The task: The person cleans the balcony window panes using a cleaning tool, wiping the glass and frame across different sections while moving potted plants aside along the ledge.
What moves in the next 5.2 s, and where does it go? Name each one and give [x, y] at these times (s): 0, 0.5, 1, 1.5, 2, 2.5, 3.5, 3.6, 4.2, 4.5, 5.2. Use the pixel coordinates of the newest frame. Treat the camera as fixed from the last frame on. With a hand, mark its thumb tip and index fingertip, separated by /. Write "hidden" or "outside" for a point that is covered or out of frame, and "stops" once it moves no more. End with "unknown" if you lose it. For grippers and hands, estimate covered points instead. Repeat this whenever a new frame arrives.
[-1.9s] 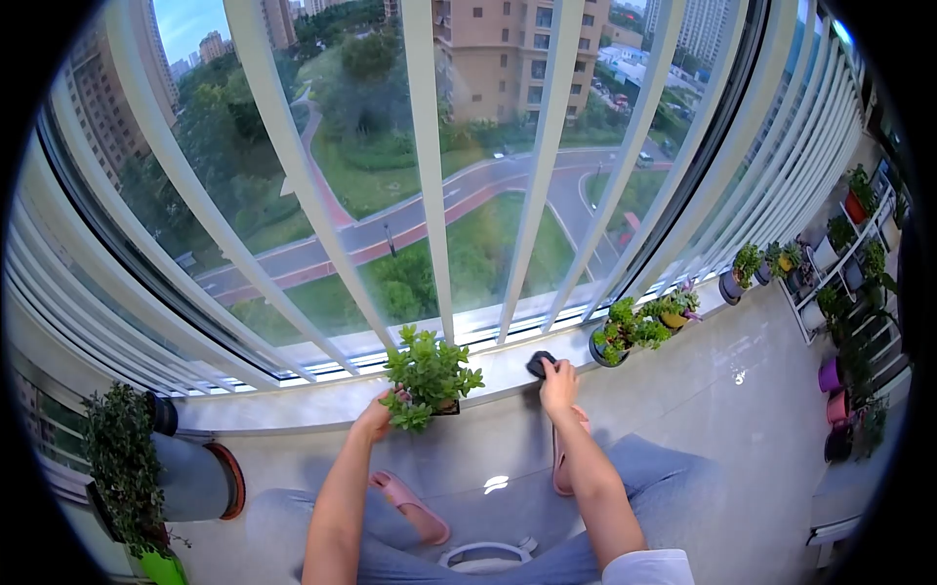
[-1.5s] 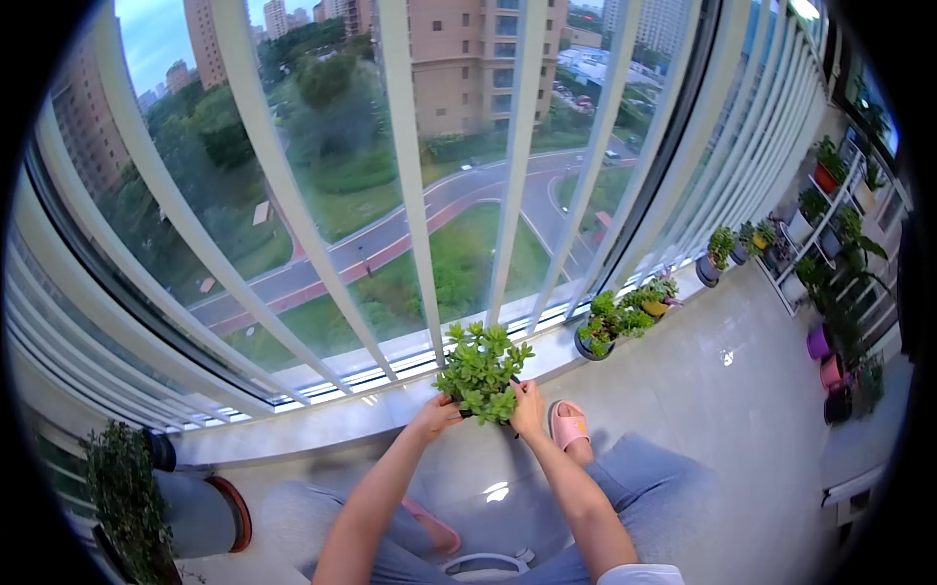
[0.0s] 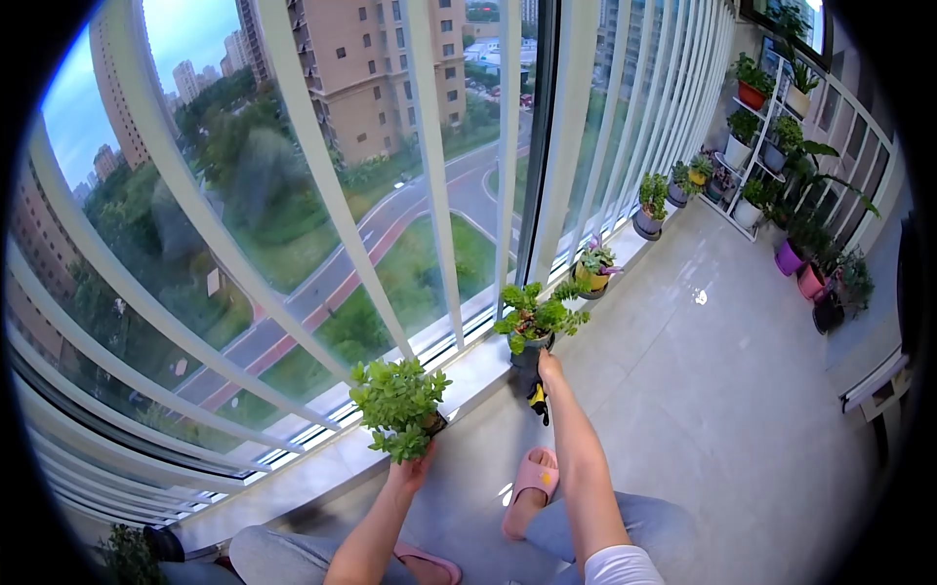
dark gray and yellow cleaning cloth: [534, 395] [511, 419] [502, 448] [186, 321] hidden [111, 295] [80, 298] hidden [167, 281] [90, 201] [223, 321]
bushy green plant in square black pot: [403, 409] [391, 418] [386, 411] [364, 437] stops
green succulent in round blue-gray pot: [534, 323] [500, 351] [484, 364] [465, 383] stops
left hand: [407, 433]/[417, 430] [391, 441]/[400, 436] [366, 459]/[362, 450] [147, 410]/[138, 377] [158, 416]/[113, 384] [151, 426]/[111, 391] [167, 427]/[125, 390] [167, 426]/[126, 391] [162, 423]/[124, 387] [168, 418]/[131, 383] [172, 427]/[133, 389]
right hand: [541, 347]/[537, 357] [507, 373]/[502, 382] [474, 412]/[474, 439] [134, 279]/[145, 236] unknown

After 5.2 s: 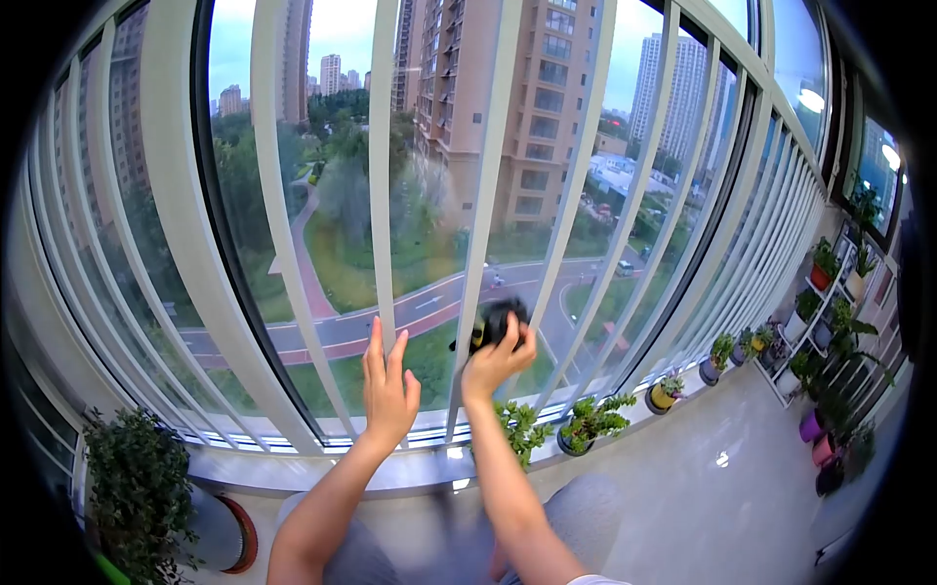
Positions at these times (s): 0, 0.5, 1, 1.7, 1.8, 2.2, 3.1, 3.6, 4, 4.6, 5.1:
dark gray and yellow cleaning cloth: [496, 325] [526, 275] outside [371, 150] [381, 231] [411, 436] [413, 254] [420, 179] [414, 192] [418, 422] [465, 226]
left hand: [406, 376]/[403, 332] [389, 375]/[382, 330] [379, 367]/[363, 321] [361, 366]/[347, 324] [356, 367]/[344, 325] [345, 366]/[348, 335] [376, 363]/[375, 325] [378, 371]/[385, 336] [375, 370]/[383, 336] [381, 385]/[395, 352] [376, 390]/[388, 352]
right hand: [498, 340]/[511, 315] [522, 279]/[543, 260] outside [375, 166]/[349, 138] [377, 246]/[353, 222] [412, 423]/[394, 415] [418, 267]/[397, 242] [432, 184]/[402, 179] [416, 199]/[397, 167] [423, 431]/[413, 412] [458, 255]/[488, 208]

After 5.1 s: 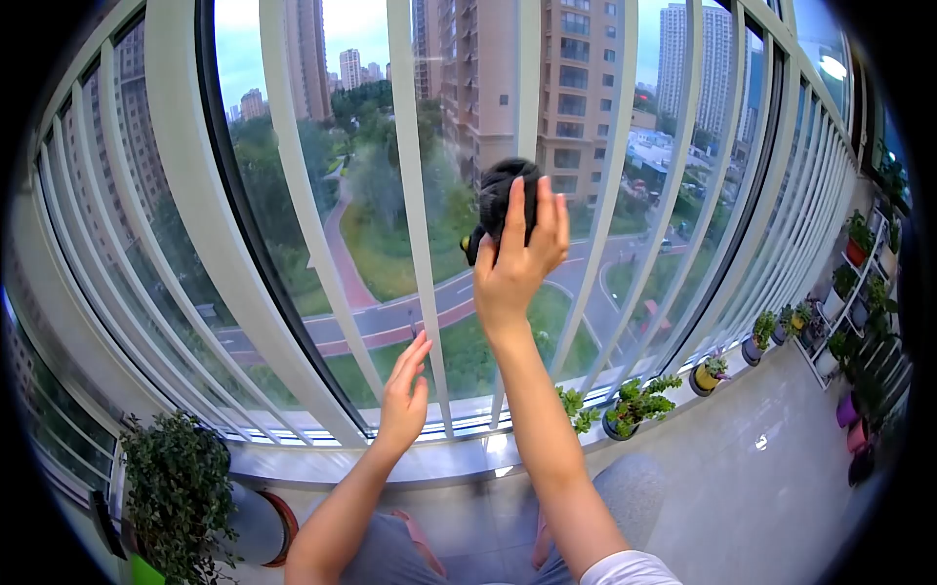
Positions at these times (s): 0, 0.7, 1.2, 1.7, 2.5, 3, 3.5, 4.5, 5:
dark gray and yellow cleaning cloth: [504, 208] [488, 432] [475, 439] [469, 453] [427, 464] [389, 406] outside outside [390, 352]
left hand: [419, 382]/[430, 342] [420, 393]/[440, 361] [421, 406]/[431, 371] [330, 387]/[331, 376] [284, 394]/[281, 374] [311, 375]/[285, 342] [316, 371]/[302, 336] [333, 367]/[322, 333] [340, 375]/[331, 340]
right hand: [499, 238]/[528, 187] [483, 436]/[501, 420] [481, 443]/[487, 420] [478, 448]/[483, 440] [434, 456]/[439, 446] [393, 398]/[394, 378] outside outside [405, 368]/[384, 364]

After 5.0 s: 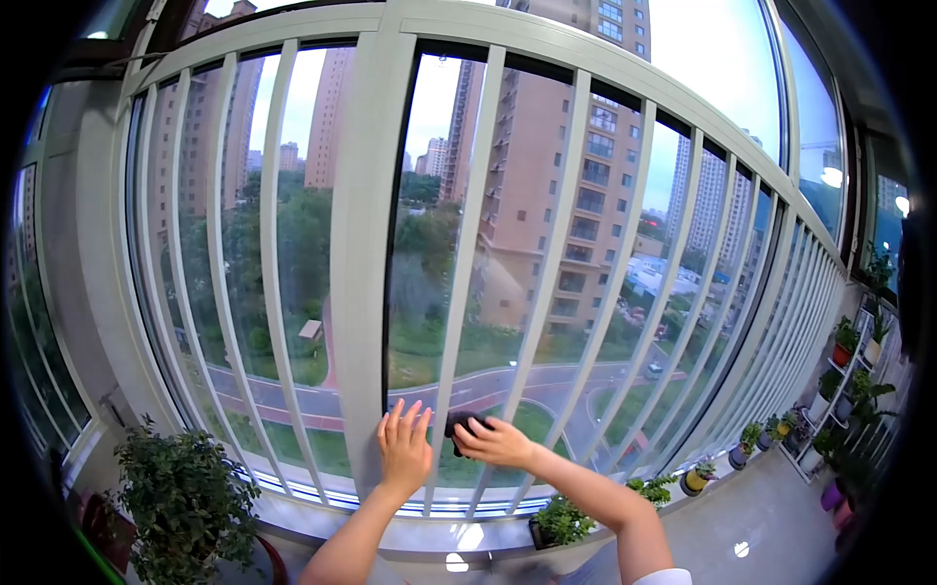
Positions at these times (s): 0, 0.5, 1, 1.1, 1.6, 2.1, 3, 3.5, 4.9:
dark gray and yellow cleaning cloth: [464, 430] [496, 246] [445, 487] [442, 499] [451, 526] [448, 529] [429, 502] [432, 122] [414, 127]
left hand: [422, 441]/[427, 411] [427, 446]/[436, 414] [420, 452]/[429, 419] [423, 454]/[430, 421] [419, 456]/[427, 423] [418, 463]/[428, 426] [373, 453]/[381, 423] [351, 431]/[344, 398] [346, 417]/[334, 380]
right hand: [473, 445]/[458, 439] [499, 256]/[496, 234] [444, 496]/[436, 484] [441, 508]/[436, 496] [456, 522]/[459, 517] [457, 524]/[459, 517] [438, 490]/[441, 476] [454, 115]/[458, 73] [420, 134]/[419, 110]

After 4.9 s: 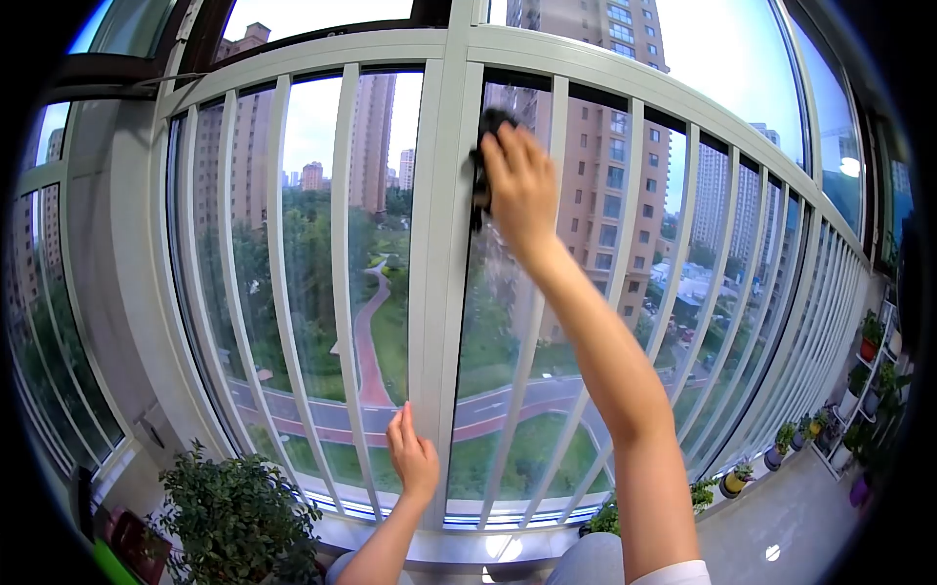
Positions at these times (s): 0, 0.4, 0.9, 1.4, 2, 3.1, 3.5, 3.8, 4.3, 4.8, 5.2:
dark gray and yellow cleaning cloth: [490, 158] [502, 126] [495, 307] [468, 483] [466, 401] [449, 542] [480, 555] [498, 498] [455, 456] [443, 91] [425, 356]
left hand: [417, 437]/[406, 402] [417, 440]/[405, 405] [417, 444]/[407, 408] [416, 444]/[409, 410] [417, 447]/[412, 410] [430, 456]/[422, 416] [432, 457]/[427, 435] [485, 485]/[471, 488] [461, 449]/[444, 437] [431, 110]/[458, 65] [424, 363]/[448, 345]
right hand: [497, 165]/[495, 141] [522, 99]/[523, 78] [499, 314]/[503, 285] [473, 486]/[468, 477] [465, 412]/[464, 386] [455, 534]/[457, 528] [476, 539]/[472, 536] [505, 478]/[501, 466] [511, 468]/[501, 441] [535, 436]/[536, 415] [526, 441]/[525, 422]

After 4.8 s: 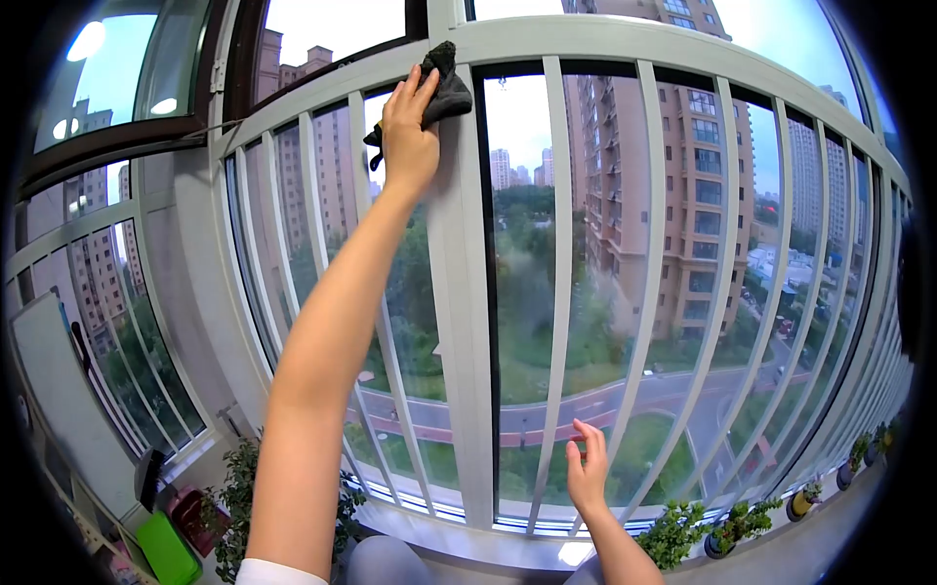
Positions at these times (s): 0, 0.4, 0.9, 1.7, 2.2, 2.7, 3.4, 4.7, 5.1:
dark gray and yellow cleaning cloth: [432, 99] [455, 357] [467, 342] [468, 371] [476, 518] [447, 528] [470, 520] [403, 158] [406, 172]
left hand: [428, 120]/[437, 72] [455, 364]/[476, 346] [467, 350]/[491, 330] [476, 380]/[490, 365] [478, 529]/[492, 523] [456, 536]/[466, 530] [463, 515]/[464, 509] [398, 175]/[412, 131] [404, 202]/[412, 147]
right hand: [572, 444]/[575, 421] [560, 449]/[561, 429] [557, 446]/[556, 425] [552, 447]/[554, 425] [554, 449]/[553, 424] [554, 451]/[554, 423] [552, 441]/[553, 419] [536, 449]/[545, 417] [539, 450]/[549, 417]

